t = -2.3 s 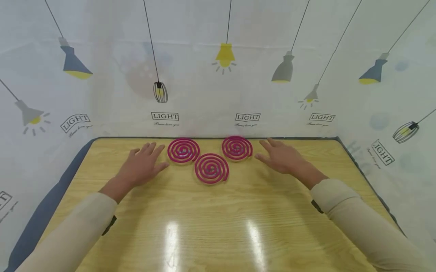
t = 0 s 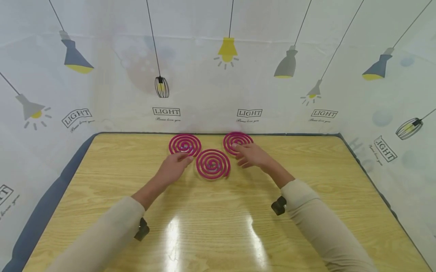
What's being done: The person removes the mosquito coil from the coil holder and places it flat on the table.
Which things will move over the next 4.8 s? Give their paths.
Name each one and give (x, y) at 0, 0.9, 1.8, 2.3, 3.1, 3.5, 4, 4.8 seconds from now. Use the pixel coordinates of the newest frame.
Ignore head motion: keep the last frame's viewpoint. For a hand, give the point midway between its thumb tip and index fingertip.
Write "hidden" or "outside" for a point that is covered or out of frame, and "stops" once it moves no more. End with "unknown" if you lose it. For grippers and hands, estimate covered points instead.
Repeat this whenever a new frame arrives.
magenta spiral mosquito coil: (213, 164) (213, 164) (213, 164) (213, 164) (214, 163) (214, 162) (217, 158) (231, 152)
left hand: (193, 155) (192, 156) (194, 154) (196, 155) (198, 155) (198, 154) (202, 151) (216, 147)
right hand: (235, 147) (233, 152) (231, 153) (230, 154) (230, 153) (230, 152) (234, 149) (245, 142)

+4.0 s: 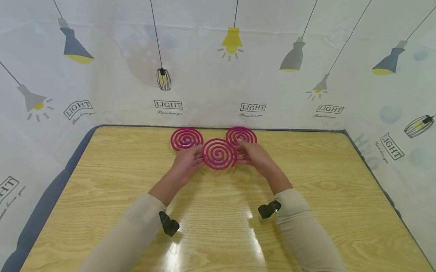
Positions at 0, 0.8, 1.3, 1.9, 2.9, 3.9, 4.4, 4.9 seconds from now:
magenta spiral mosquito coil: (219, 153) (233, 147) (243, 145) (253, 145) (265, 146) (274, 151) stops
left hand: (204, 146) (219, 142) (228, 142) (238, 144) (249, 145) (259, 150) (261, 150) (264, 150)
right hand: (236, 144) (248, 137) (255, 136) (263, 132) (271, 132) (278, 137) (279, 134) (281, 133)

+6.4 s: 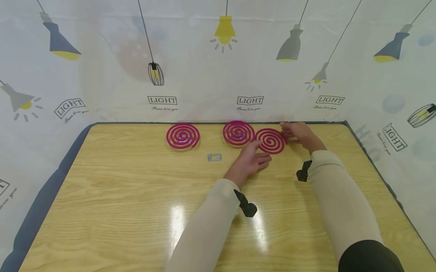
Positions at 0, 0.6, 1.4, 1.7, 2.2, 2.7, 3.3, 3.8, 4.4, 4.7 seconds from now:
left hand: (259, 142) (259, 145) (261, 141) (256, 136) (242, 127) (228, 123) (221, 124) stops
right hand: (278, 126) (280, 125) (276, 123) (273, 120) (269, 118) (265, 119) (261, 119) (260, 118) stops

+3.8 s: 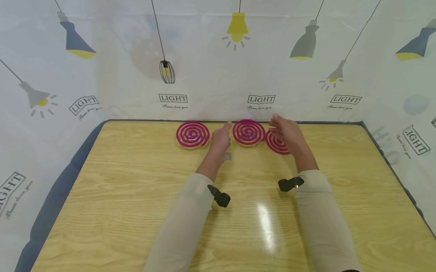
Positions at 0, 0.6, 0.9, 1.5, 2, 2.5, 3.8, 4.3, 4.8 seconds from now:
magenta spiral mosquito coil: (249, 132) (249, 132) (249, 132) (249, 132) (249, 132) (249, 131) (265, 124) (277, 126) (287, 130)
left hand: (230, 126) (229, 126) (230, 126) (235, 127) (233, 128) (234, 125) (252, 118) (263, 119) (275, 123)
right hand: (271, 118) (268, 119) (268, 120) (268, 121) (266, 121) (266, 121) (281, 112) (291, 112) (300, 114)

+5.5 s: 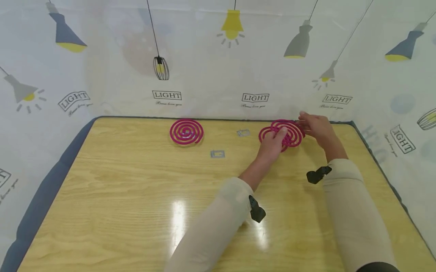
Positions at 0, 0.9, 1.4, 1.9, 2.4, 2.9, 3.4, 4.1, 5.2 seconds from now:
magenta spiral mosquito coil: (287, 133) (295, 143) (300, 143) (303, 144) (304, 144) (307, 143) stops
left hand: (279, 129) (288, 140) (295, 142) (297, 142) (299, 144) (301, 144) (299, 145) (298, 145) (295, 135)
right hand: (296, 115) (301, 124) (308, 125) (310, 130) (312, 132) (314, 132) (317, 133) (319, 132) (315, 120)

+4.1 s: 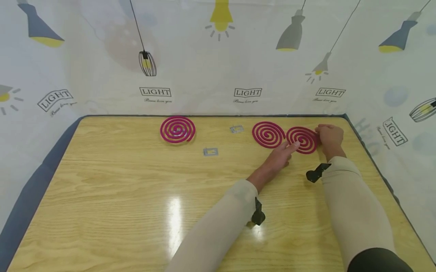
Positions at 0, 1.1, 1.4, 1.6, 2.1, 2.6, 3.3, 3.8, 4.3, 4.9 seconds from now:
left hand: (292, 140) (288, 131) (280, 131) (274, 131) (256, 129) (241, 128) (220, 129) (201, 129) (179, 126) (165, 123)
right hand: (312, 127) (308, 114) (302, 114) (295, 116) (282, 116) (269, 116) (250, 117) (234, 117) (218, 115) (207, 109)

